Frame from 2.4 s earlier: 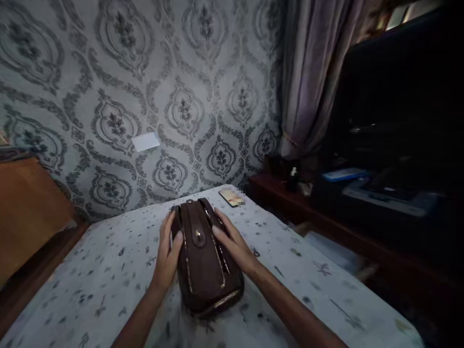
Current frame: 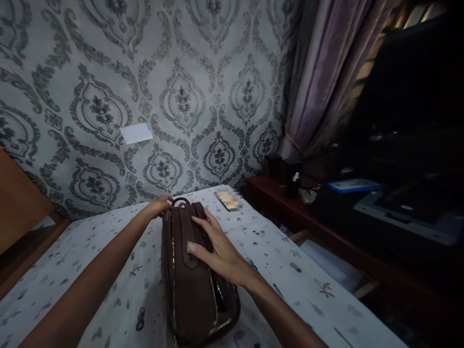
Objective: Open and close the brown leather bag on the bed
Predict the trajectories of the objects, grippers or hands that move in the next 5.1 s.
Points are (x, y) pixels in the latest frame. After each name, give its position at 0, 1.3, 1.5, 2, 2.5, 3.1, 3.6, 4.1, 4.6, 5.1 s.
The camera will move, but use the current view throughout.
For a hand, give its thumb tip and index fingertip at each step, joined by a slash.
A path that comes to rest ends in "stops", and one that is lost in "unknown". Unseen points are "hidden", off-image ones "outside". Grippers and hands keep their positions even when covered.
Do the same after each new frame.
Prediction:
left hand: (178, 204)/(177, 204) (176, 199)/(174, 197) (175, 198)/(173, 196) (175, 197)/(173, 195) (170, 200)/(171, 207) (191, 200)/(193, 193) (193, 194)/(191, 193) (191, 192)/(191, 196) (177, 199)/(176, 197) (172, 199)/(172, 205)
right hand: (186, 244)/(191, 217) (191, 238)/(183, 217) (196, 265)/(181, 225) (198, 268)/(179, 248) (204, 264)/(191, 249) (196, 272)/(189, 241) (201, 270)/(191, 242) (201, 271)/(191, 242) (201, 267)/(192, 239) (201, 267)/(191, 241)

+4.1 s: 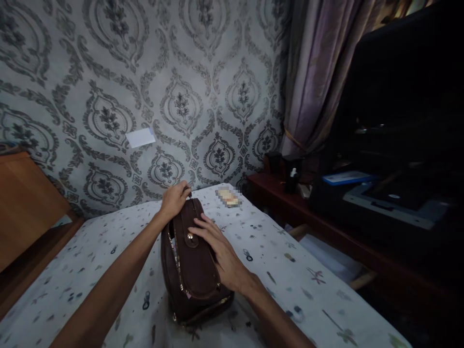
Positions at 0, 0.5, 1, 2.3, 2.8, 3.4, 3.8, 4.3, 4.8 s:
left hand: (189, 189)/(190, 193) (177, 195)/(177, 194) (173, 196)/(174, 202) (167, 201)/(171, 205) (189, 205)/(193, 198) (189, 195)/(190, 199) (193, 201)/(193, 207) (182, 209)/(183, 202) (166, 211)/(168, 213)
right hand: (196, 254)/(187, 231) (196, 251)/(188, 228) (196, 251)/(188, 230) (193, 253)/(187, 235) (194, 257)/(187, 235) (199, 257)/(188, 235) (197, 257)/(188, 234) (197, 257)/(189, 232) (191, 275)/(189, 232)

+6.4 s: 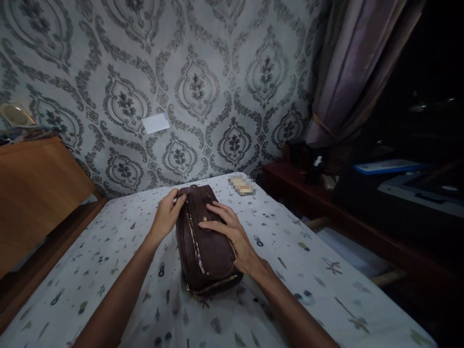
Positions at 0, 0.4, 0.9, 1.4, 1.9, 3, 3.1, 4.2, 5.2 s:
left hand: (186, 195)/(186, 201) (185, 198)/(189, 197) (188, 201)/(192, 196) (189, 205)/(193, 200) (187, 206)/(192, 203) (184, 208)/(189, 210) (185, 209)/(189, 210) (208, 198)/(209, 196) (213, 198)/(206, 206)
right hand: (205, 240)/(198, 224) (205, 240)/(198, 227) (206, 239)/(198, 223) (206, 239)/(197, 223) (201, 260)/(210, 211) (201, 264)/(204, 235) (201, 263)/(204, 235) (205, 259)/(203, 236) (205, 260)/(212, 230)

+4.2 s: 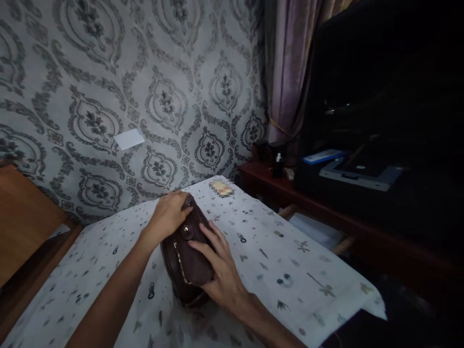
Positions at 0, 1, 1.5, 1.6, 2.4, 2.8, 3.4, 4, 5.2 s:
left hand: (188, 205)/(189, 203) (192, 205)/(187, 214) (191, 205)/(187, 213) (191, 205)/(187, 213) (192, 206)/(187, 215) (194, 209)/(187, 220) (196, 217)/(190, 225) (174, 223)/(175, 215) (168, 228)/(173, 228)
right hand: (192, 266)/(187, 244) (192, 268)/(195, 236) (210, 263)/(207, 248) (213, 260)/(209, 243) (213, 243)/(209, 226) (211, 243)/(209, 226) (211, 243)/(208, 225) (207, 269)/(209, 234) (192, 266)/(202, 232)

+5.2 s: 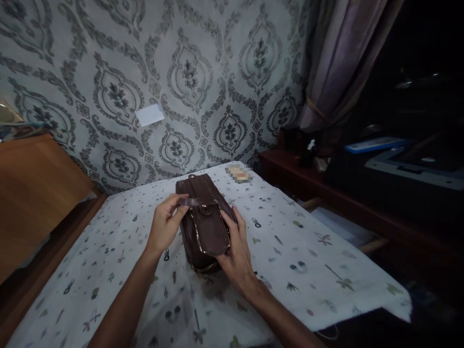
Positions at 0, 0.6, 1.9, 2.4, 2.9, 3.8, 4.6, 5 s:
left hand: (188, 202)/(192, 203) (190, 208)/(194, 208) (206, 219)/(210, 206) (214, 200)/(214, 200) (221, 205)/(219, 212) (222, 232)/(230, 225) (213, 252)/(216, 228) (196, 229)/(209, 218)
right hand: (209, 240)/(220, 211) (229, 239)/(214, 234) (228, 241)/(225, 221) (233, 243)/(228, 220) (228, 242)/(219, 224) (230, 235)/(234, 210) (221, 244)/(234, 212) (214, 229)/(228, 203)

